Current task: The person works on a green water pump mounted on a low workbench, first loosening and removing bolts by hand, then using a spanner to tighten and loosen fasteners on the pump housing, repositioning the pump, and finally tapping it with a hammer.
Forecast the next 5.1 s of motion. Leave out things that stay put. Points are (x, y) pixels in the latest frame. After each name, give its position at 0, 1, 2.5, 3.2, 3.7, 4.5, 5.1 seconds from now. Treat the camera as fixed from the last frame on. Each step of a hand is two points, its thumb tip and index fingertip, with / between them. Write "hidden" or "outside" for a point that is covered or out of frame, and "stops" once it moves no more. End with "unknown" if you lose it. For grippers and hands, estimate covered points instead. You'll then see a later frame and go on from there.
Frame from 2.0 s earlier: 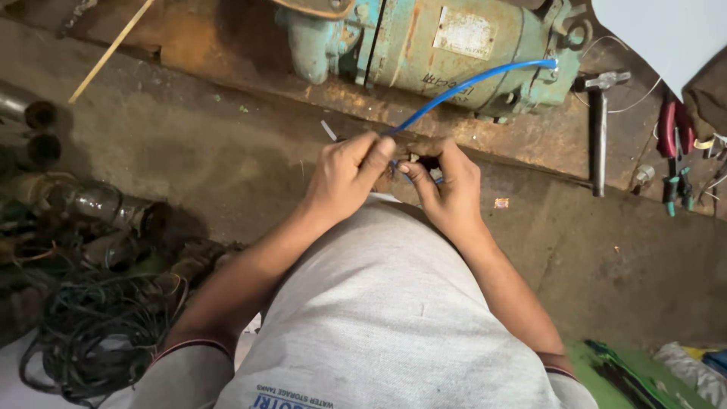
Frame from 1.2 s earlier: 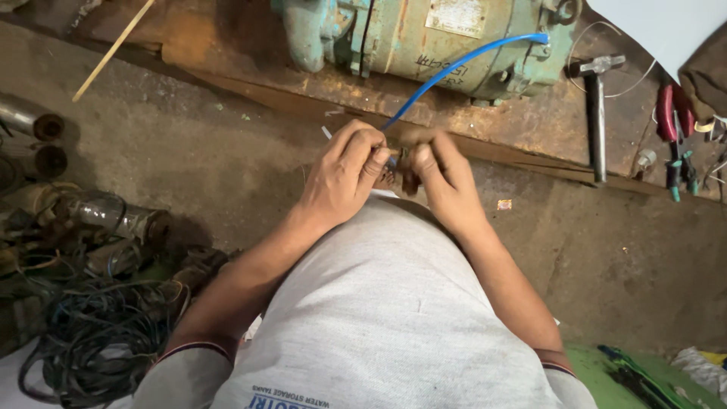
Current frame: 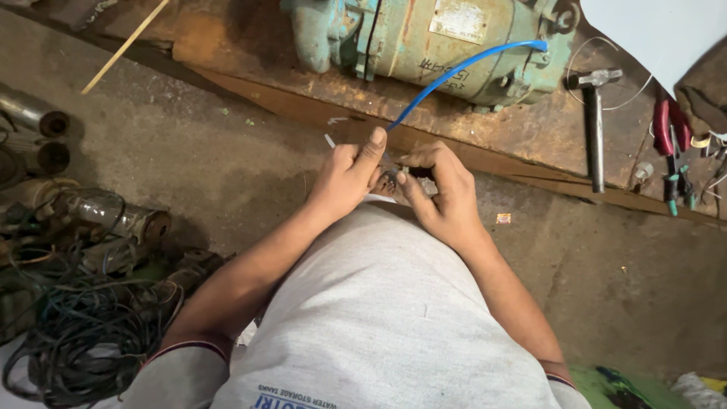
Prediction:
rusty hex bolt: (396, 167) outside hidden hidden outside outside outside
left hand: (379, 135)/(368, 180) outside outside outside outside outside outside
right hand: (402, 176)/(413, 164) outside outside outside outside outside outside

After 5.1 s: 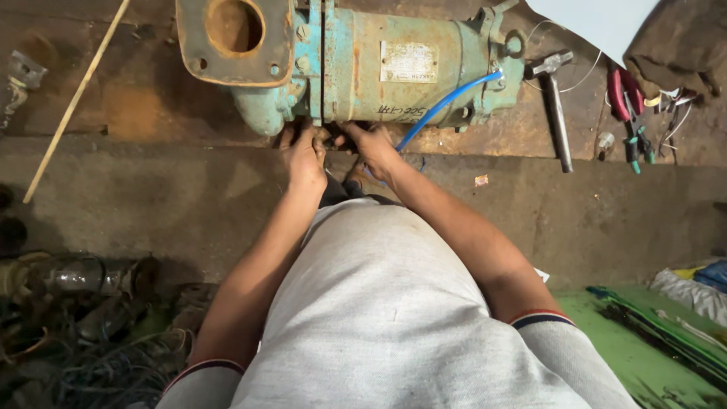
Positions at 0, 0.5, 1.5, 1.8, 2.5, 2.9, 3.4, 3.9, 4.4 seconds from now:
left hand: (313, 120)/(299, 112) (317, 126)/(315, 124) (329, 125)/(327, 122) (332, 123)/(332, 124) (335, 124)/(333, 118) (338, 125)/(336, 123) (338, 124)/(335, 120) (336, 123)/(337, 120) (342, 125)/(341, 122)
right hand: (339, 121)/(335, 129) (346, 127)/(339, 131) (351, 122)/(347, 122) (355, 122)/(351, 122) (362, 125)/(358, 129) (361, 126)/(358, 128) (362, 123)/(358, 130) (362, 123)/(359, 126) (365, 123)/(361, 124)

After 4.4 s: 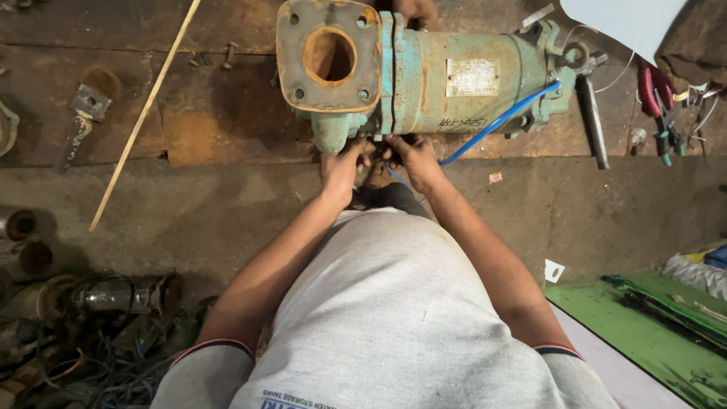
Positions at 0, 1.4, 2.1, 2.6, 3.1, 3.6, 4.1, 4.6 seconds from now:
rusty hex bolt: (228, 56) (228, 56) (316, 123) (407, 193) (528, 144) (517, 160) (521, 161) (519, 168)
left hand: (364, 137)/(363, 134) (364, 135)/(362, 133) (277, 85)/(273, 60) (370, 211)/(366, 189) (484, 149)/(452, 149) (479, 165)/(456, 165) (487, 167)/(466, 156) (461, 151)/(451, 183)
right hand: (386, 133)/(382, 135) (386, 132)/(380, 136) (446, 184)/(447, 167) (430, 178)/(412, 167) (488, 155)/(489, 151) (481, 158)/(480, 159) (487, 143)/(488, 163) (494, 166)/(496, 156)

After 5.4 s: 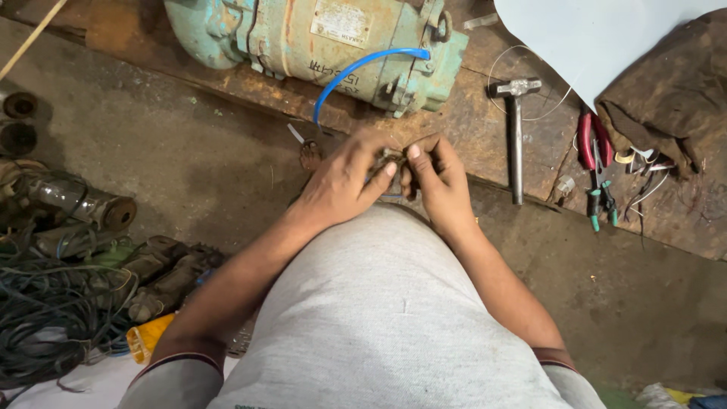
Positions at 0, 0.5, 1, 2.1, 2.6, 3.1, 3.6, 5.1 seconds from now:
rusty hex bolt: (398, 156) (415, 152) (410, 118) hidden hidden hidden hidden hidden
left hand: (390, 164)/(380, 140) (369, 141)/(368, 169) (381, 105)/(376, 99) (384, 105)/(382, 98) (387, 103)/(385, 99) (388, 101)/(387, 100) (390, 106)/(386, 99) (399, 107)/(395, 92)
right hand: (411, 150)/(409, 156) (411, 159)/(419, 153) (415, 113)/(423, 113) (399, 115)/(407, 119) (400, 112)/(405, 109) (401, 110)/(406, 106) (407, 110)/(408, 118) (412, 110)/(411, 118)

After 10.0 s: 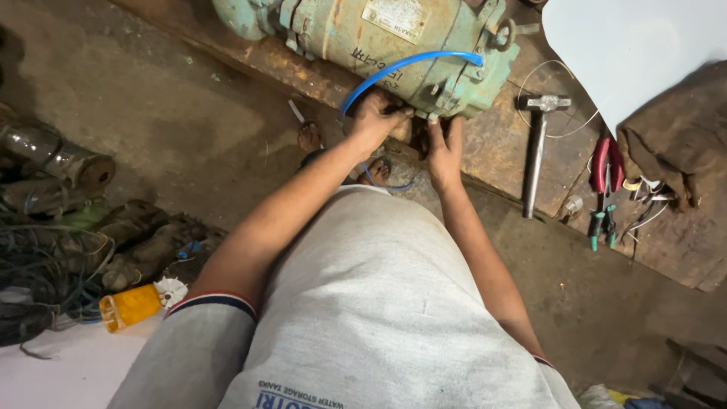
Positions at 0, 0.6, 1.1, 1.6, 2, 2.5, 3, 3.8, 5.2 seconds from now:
short rusty bolt: hidden hidden hidden outside (391, 116) (446, 124) (469, 133) (461, 116) (507, 62)
left hand: (420, 107)/(412, 87) (439, 130)/(435, 119) (270, 59)/(260, 57) outside (365, 141)/(367, 104) (422, 130)/(427, 105) (455, 138)/(471, 107) (458, 97)/(430, 140) (465, 24)/(445, 26)
right hand: (434, 108)/(437, 100) (456, 135)/(456, 134) (458, 205)/(460, 202) (430, 191)/(439, 181) (418, 120)/(396, 120) (447, 133)/(432, 141) (488, 136)/(458, 165) (466, 134)/(474, 116) (511, 74)/(521, 56)

